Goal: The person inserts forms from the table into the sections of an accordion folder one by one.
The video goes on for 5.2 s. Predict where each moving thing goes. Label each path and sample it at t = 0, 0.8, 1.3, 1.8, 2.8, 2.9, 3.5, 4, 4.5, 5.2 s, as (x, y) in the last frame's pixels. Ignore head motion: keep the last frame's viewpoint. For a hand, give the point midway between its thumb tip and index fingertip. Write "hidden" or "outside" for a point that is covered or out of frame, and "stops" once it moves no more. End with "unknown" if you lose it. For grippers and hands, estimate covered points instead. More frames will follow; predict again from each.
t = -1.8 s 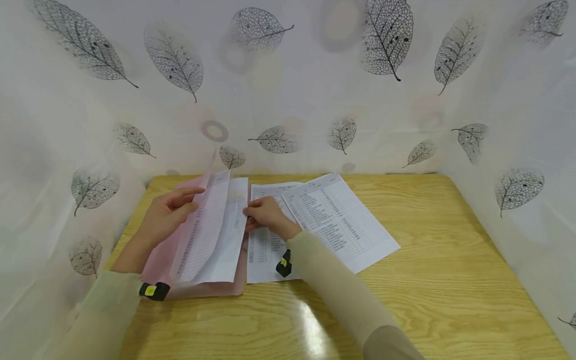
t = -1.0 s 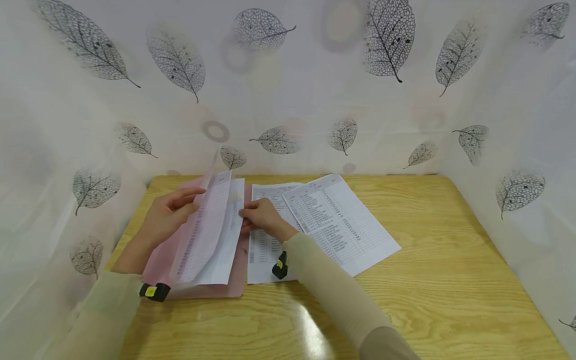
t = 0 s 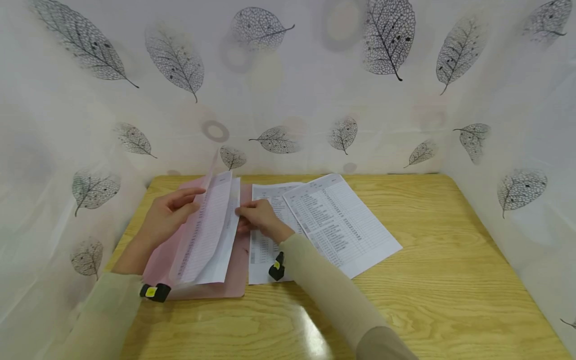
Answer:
right hand: (235, 213) (235, 220) (232, 220) (245, 214) (300, 204) (306, 204) (342, 206) (368, 211) (384, 218) (389, 227)

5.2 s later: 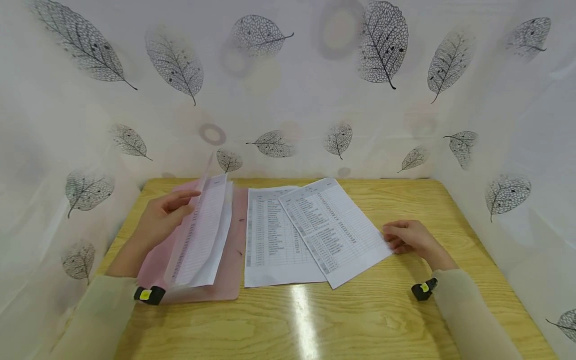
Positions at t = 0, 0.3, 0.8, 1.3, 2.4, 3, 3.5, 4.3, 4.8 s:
white printed form: (332, 228) (332, 228) (332, 229) (333, 230) (334, 230) (330, 233) (334, 236) (335, 240) (337, 236)
right hand: (383, 230) (381, 234) (378, 238) (377, 234) (379, 233) (376, 239) (368, 235) (366, 244) (366, 241)

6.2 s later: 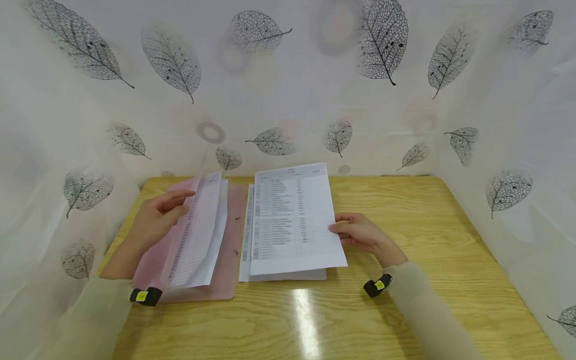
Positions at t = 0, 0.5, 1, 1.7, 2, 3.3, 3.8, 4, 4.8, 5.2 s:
white printed form: (294, 219) (279, 219) (270, 221) (262, 220) (265, 208) (251, 235) (249, 226) (242, 228) (233, 232) (230, 233)
right hand: (328, 227) (312, 228) (303, 229) (296, 226) (299, 220) (282, 237) (281, 232) (273, 233) (254, 239) (245, 242)

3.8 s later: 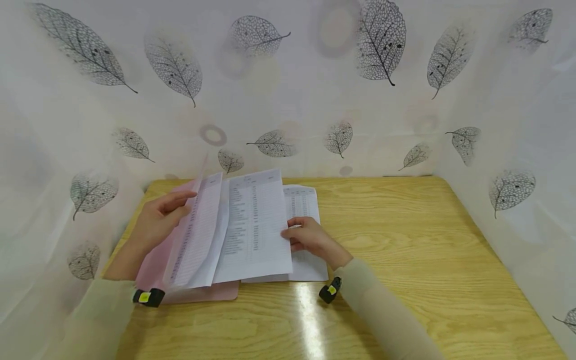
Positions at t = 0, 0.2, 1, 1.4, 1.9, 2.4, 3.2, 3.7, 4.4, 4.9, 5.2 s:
white printed form: (251, 227) (244, 229) (235, 233) (232, 234) (228, 235) (227, 236) stops
right hand: (282, 233) (274, 234) (255, 240) (246, 243) (238, 245) (230, 246) (231, 246) (226, 248) stops

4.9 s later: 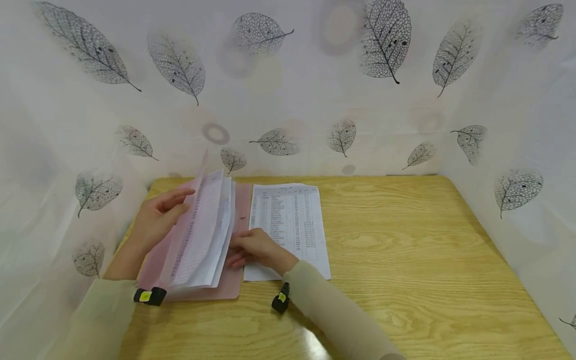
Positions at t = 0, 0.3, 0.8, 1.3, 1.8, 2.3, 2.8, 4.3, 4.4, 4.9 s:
white printed form: (286, 230) (286, 230) (286, 230) (286, 230) (286, 230) (286, 230) (286, 230) (291, 223) (292, 222) (295, 215)
right hand: (227, 246) (229, 248) (233, 242) (273, 219) (313, 198) (322, 197) (320, 198) (321, 201) (322, 198) (326, 195)

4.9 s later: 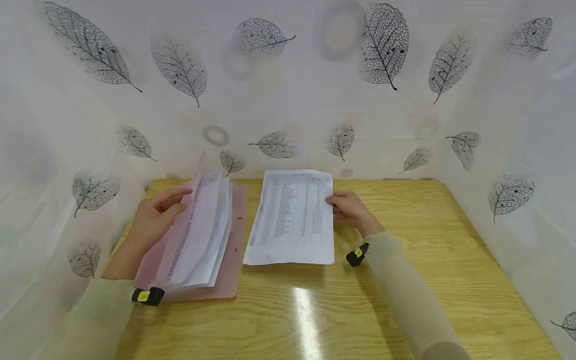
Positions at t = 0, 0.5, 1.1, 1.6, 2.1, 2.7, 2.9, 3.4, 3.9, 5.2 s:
white printed form: (293, 217) (285, 221) (276, 224) (278, 224) (276, 221) (274, 221) (270, 224) (262, 227) (253, 233) (238, 239)
right hand: (324, 198) (316, 201) (308, 203) (309, 204) (309, 203) (306, 197) (302, 199) (292, 203) (279, 207) (257, 213)

